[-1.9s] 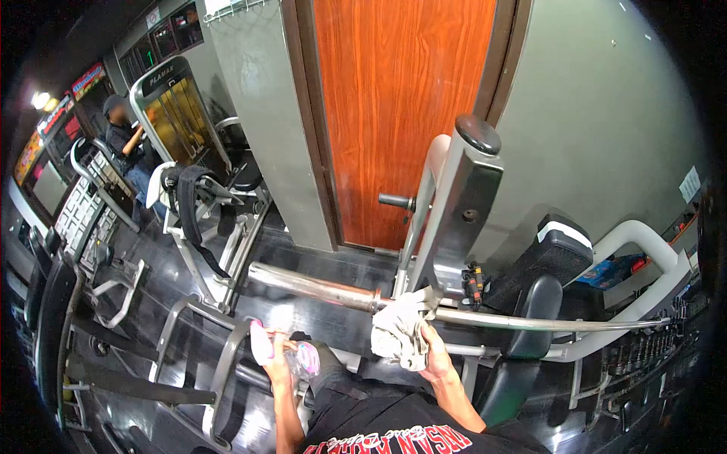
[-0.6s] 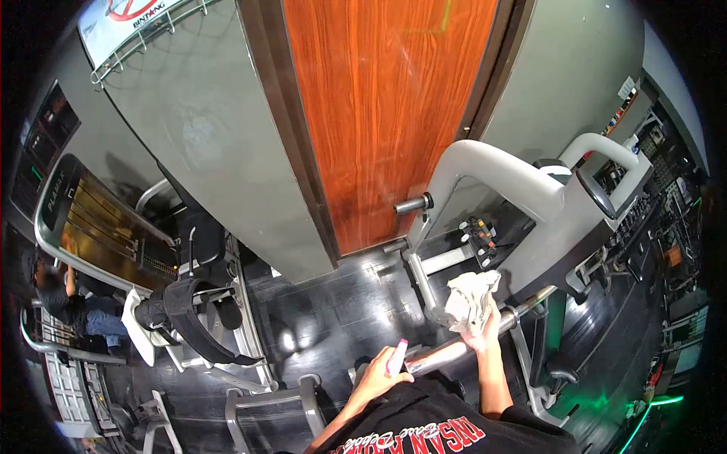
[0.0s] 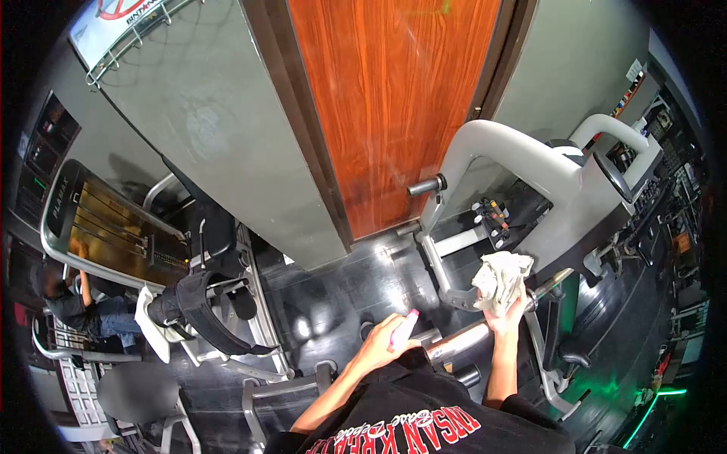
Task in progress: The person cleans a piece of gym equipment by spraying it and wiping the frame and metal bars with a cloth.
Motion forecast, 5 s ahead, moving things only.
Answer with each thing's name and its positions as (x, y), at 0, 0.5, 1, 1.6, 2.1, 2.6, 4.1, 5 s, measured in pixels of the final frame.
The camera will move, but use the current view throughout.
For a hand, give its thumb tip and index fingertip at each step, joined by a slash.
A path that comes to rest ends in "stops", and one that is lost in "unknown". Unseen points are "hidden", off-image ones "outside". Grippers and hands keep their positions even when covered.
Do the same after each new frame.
pink spray bottle: (402, 334) (367, 272) (388, 242) (421, 185) (476, 194) (483, 217) (474, 193) (468, 189)
off-white cleaning cloth: (501, 281) (518, 291) (519, 288) (489, 288) (490, 302) (495, 303) (588, 251) (618, 199)
left hand: (420, 341)/(409, 322) (384, 280)/(388, 262) (399, 257)/(409, 233) (429, 199)/(443, 191) (491, 212)/(499, 203) (498, 231)/(501, 225) (482, 206)/(487, 202) (475, 200)/(479, 198)
right hand: (520, 275)/(505, 262) (537, 294)/(531, 274) (537, 292)/(533, 274) (503, 308)/(509, 283) (501, 323)/(508, 297) (508, 323)/(515, 300) (579, 247)/(592, 256) (603, 211)/(632, 204)

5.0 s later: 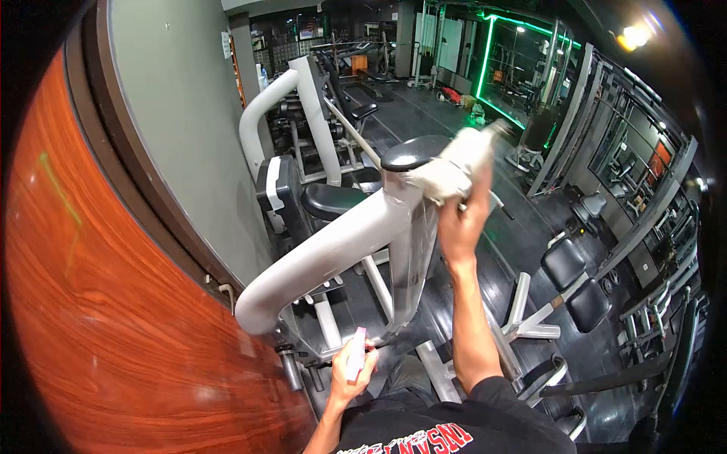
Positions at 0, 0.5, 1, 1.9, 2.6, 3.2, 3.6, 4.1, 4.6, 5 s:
pink spray bottle: (356, 355) (351, 360) (351, 360) (367, 370) (361, 371) (356, 373) (351, 371) (354, 370) (371, 363) (381, 362)
off-white cleaning cloth: (454, 166) (443, 249) (428, 165) (376, 235) (402, 220) (390, 258) (397, 263) (437, 258) (417, 277) (476, 160)
left hand: (374, 350)/(370, 343) (370, 352)/(366, 347) (371, 354)/(366, 347) (386, 365)/(382, 357) (380, 364)/(374, 357) (374, 365)/(370, 359) (370, 363)/(365, 357) (373, 364)/(369, 358) (393, 358)/(388, 349) (403, 356)/(399, 348)
right hand: (457, 193)/(475, 151) (435, 258)/(448, 242) (434, 188)/(441, 152) (392, 249)/(375, 234) (408, 244)/(402, 220) (399, 273)/(392, 247) (404, 273)/(401, 251) (437, 268)/(446, 243) (424, 289)/(427, 270) (465, 189)/(479, 158)

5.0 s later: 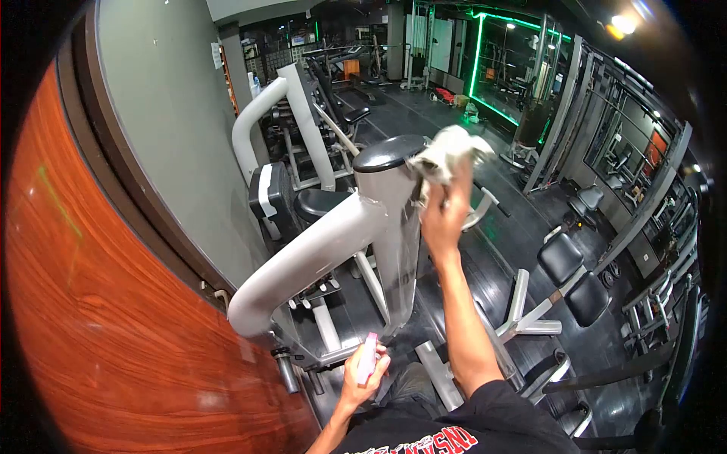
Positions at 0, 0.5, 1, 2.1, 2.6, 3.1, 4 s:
pink spray bottle: (366, 361) (363, 362) (356, 372) (352, 368) (350, 365) (343, 370) (322, 368)
off-white cleaning cloth: (449, 155) (413, 265) (418, 269) (430, 265) (421, 222) (425, 267) (330, 187)
left hand: (388, 355)/(384, 347) (383, 358)/(380, 350) (376, 365)/(371, 358) (372, 361)/(368, 355) (372, 358)/(366, 349) (364, 359)/(360, 354) (342, 358)/(336, 351)
right hand: (440, 186)/(451, 153) (418, 281)/(420, 262) (417, 271)/(442, 260) (437, 263)/(451, 249) (411, 237)/(424, 216) (430, 265)/(441, 251) (326, 196)/(320, 180)

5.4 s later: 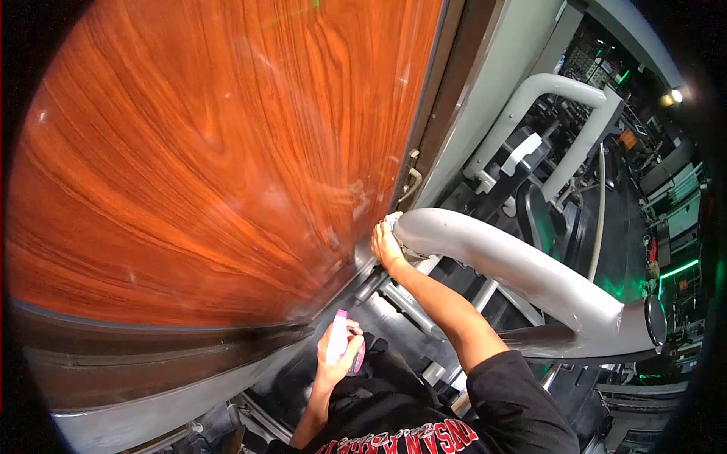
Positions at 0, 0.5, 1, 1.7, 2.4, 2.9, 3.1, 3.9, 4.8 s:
pink spray bottle: (340, 340) (318, 358) (313, 354) (314, 340) (320, 346) (403, 388) (417, 400) (440, 414) (446, 406)
off-white cleaning cloth: (393, 222) (366, 280) (357, 305) (369, 283) (366, 298) (526, 354) (613, 386) (641, 382) (634, 393)
left hand: (360, 334)/(356, 323) (336, 347)/(329, 338) (332, 348)/(326, 337) (335, 340)/(328, 311) (343, 345)/(341, 331) (425, 393)/(428, 383) (440, 405)/(444, 396) (458, 420)/(464, 410) (465, 412)/(469, 403)
right hand: (379, 245)/(379, 231) (368, 279)/(361, 272) (368, 300)/(354, 286) (381, 288)/(376, 269) (367, 315)/(362, 295) (529, 366)/(531, 349) (604, 383)/(620, 374) (627, 383)/(651, 384) (626, 389)/(647, 393)

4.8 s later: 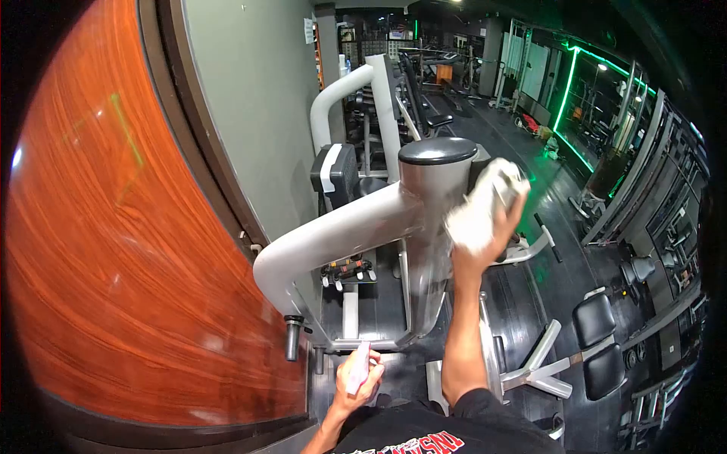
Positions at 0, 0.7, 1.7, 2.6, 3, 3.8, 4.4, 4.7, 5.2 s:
off-white cleaning cloth: (485, 204) (464, 266) (447, 168) (423, 156) (428, 243) (446, 158) (430, 258) (417, 252) (387, 290)
right hand: (472, 213)/(501, 186) (455, 272)/(476, 257) (450, 202)/(455, 163) (416, 192)/(399, 162) (425, 267)/(419, 242) (444, 201)/(436, 161) (421, 270)/(431, 251) (416, 271)/(410, 250) (398, 276)/(386, 275)

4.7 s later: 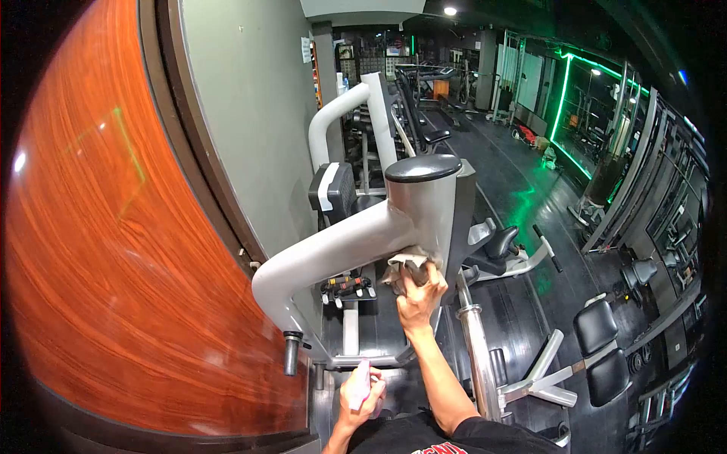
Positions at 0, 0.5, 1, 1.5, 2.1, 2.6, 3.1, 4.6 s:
pink spray bottle: (360, 387) (358, 389) (352, 388) (360, 389) (362, 389) (367, 383) (368, 383) (349, 376)
off-white cleaning cloth: (409, 267) (380, 305) (431, 267) (411, 273) (459, 218) (432, 283) (466, 234) (439, 279)
right hand: (408, 285)/(401, 265) (391, 291)/(380, 291) (437, 263)/(432, 251) (415, 288)/(412, 269) (454, 226)/(469, 213) (422, 289)/(436, 273) (447, 242)/(468, 225) (442, 281)/(449, 267)

